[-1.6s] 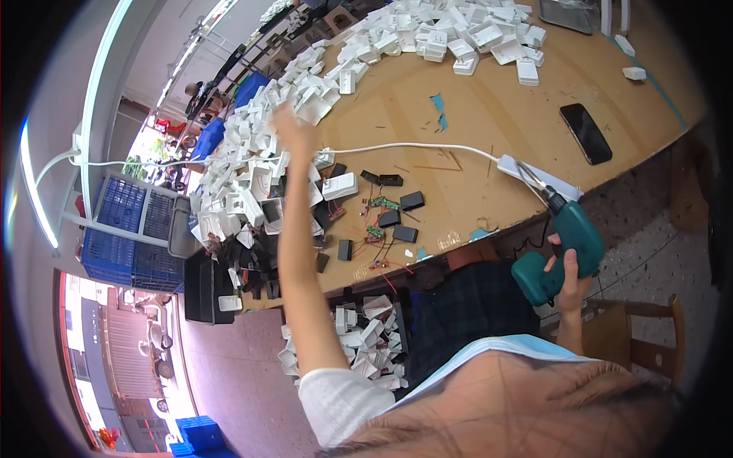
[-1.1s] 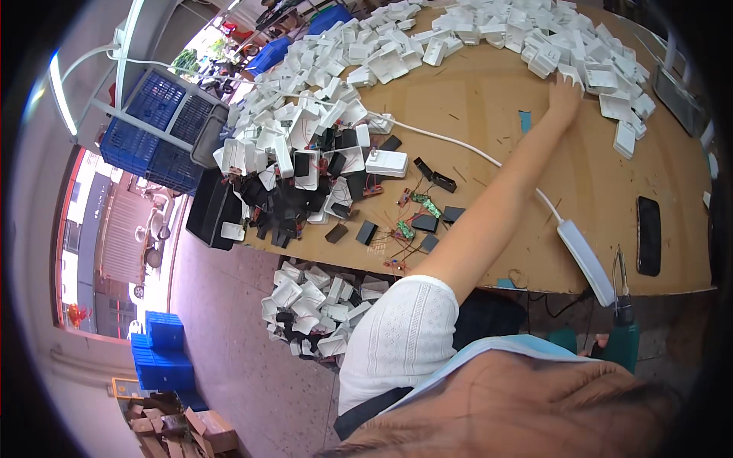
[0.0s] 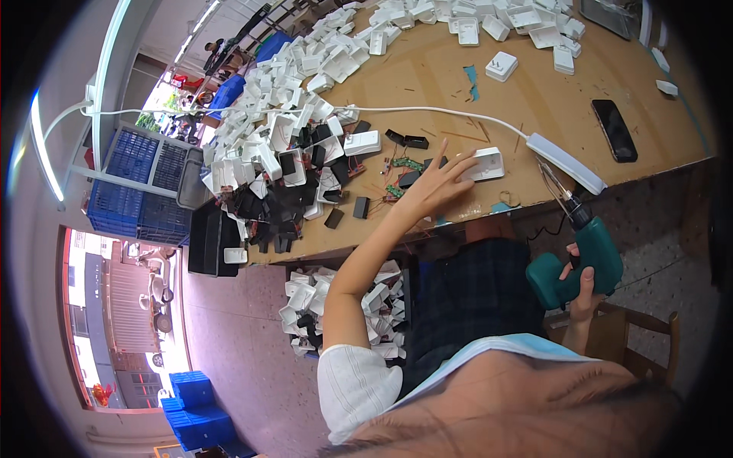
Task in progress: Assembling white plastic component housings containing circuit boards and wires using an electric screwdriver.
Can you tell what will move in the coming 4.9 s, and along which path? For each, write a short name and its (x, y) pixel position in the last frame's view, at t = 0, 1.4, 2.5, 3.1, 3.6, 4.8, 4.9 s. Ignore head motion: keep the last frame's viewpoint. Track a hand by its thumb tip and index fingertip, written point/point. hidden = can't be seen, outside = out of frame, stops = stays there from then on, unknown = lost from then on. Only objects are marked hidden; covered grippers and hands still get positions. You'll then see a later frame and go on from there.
green cordless power tool: (588, 254) (544, 236) (530, 215) stops
left hand: (458, 187)/(467, 183) (483, 170)/(478, 166) stops
right hand: (589, 267)/(578, 245) (535, 241)/(541, 236) (521, 219)/(526, 214) stops

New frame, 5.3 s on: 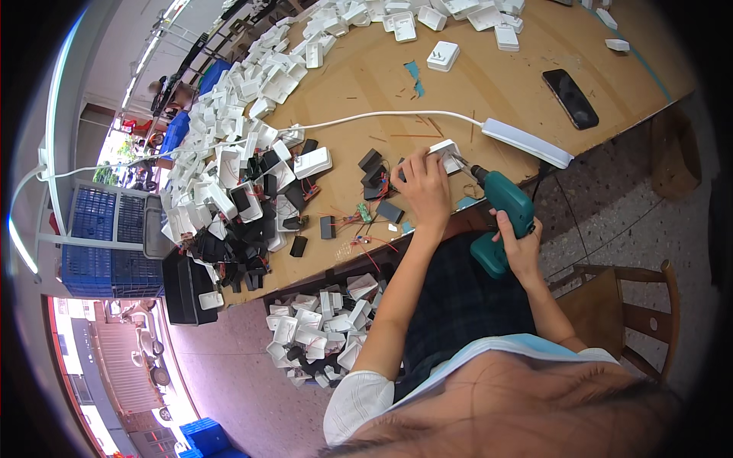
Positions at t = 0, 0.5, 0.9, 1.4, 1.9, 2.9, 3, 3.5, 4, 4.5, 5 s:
green cordless power tool: (506, 207) (540, 221) (534, 224) (518, 214) (502, 206) (498, 203) (497, 204) (494, 208) (494, 209) (522, 217) (546, 220)
left hand: (440, 163)/(436, 157) (407, 173)/(409, 159) (411, 216)/(420, 208) (435, 168)/(432, 165) (440, 166)/(436, 162) (441, 164)/(437, 161) (441, 164)/(437, 161) (441, 164)/(438, 161) (441, 164)/(438, 161) (441, 164)/(438, 161) (444, 176)/(430, 144)
right hand: (499, 212)/(496, 204) (534, 227)/(529, 211) (526, 231)/(520, 220) (512, 220)/(508, 211) (494, 213)/(498, 206) (489, 207)/(493, 200) (488, 210)/(492, 206) (485, 214)/(490, 209) (484, 214)/(490, 211) (513, 225)/(510, 215) (539, 228)/(534, 217)

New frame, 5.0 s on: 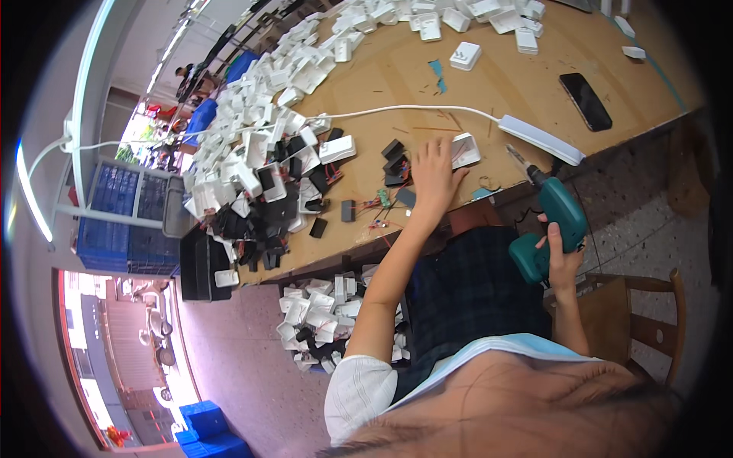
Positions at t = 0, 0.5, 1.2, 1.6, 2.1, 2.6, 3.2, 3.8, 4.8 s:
green cordless power tool: (558, 214) (563, 211) (564, 211) (572, 214) (568, 220) (573, 221) (565, 225) (550, 226) (511, 201)
white plastic housing: (460, 151) (322, 101) (356, 126) stops
white plastic housing: (465, 56) (465, 56) (465, 56) (445, 61) (470, 170) (451, 162) (451, 162) (454, 160) (460, 157)
left hand: (463, 169)/(451, 137) (325, 95)/(316, 97) (472, 73)/(454, 50) (464, 68)/(441, 42) (480, 166)/(474, 135) (451, 123)/(448, 120) (393, 144)/(394, 140) (451, 177)/(450, 173) (456, 160)/(455, 157)
right hand: (550, 221)/(546, 212) (557, 218)/(551, 202) (558, 219)/(554, 203) (565, 221)/(561, 207) (560, 230)/(556, 207) (568, 229)/(564, 206) (556, 234)/(551, 212) (542, 231)/(538, 219) (503, 206)/(508, 201)

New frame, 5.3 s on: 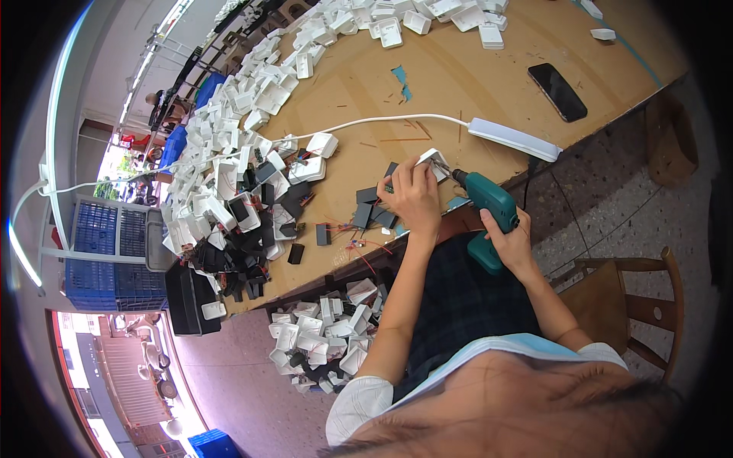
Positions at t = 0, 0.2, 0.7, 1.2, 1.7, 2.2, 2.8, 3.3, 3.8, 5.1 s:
green cordless power tool: (489, 205) (490, 205) (491, 205) (487, 208) (515, 212) (533, 221) (519, 223) (478, 213) (475, 210) (501, 208)
left hand: (427, 168)/(425, 166) (427, 168)/(425, 166) (428, 169)/(425, 165) (428, 168)/(425, 164) (429, 165)/(427, 160) (410, 182)/(408, 170) (436, 217)/(432, 209) (443, 214)/(439, 206) (445, 217)/(440, 209) (431, 174)/(426, 170)
right hand: (482, 212)/(485, 204) (483, 210)/(484, 202) (483, 211)/(484, 212) (480, 215)/(483, 207) (507, 219)/(501, 210) (524, 224)/(517, 216) (503, 233)/(503, 213) (455, 220)/(467, 208) (455, 214)/(466, 208) (495, 221)/(493, 209)

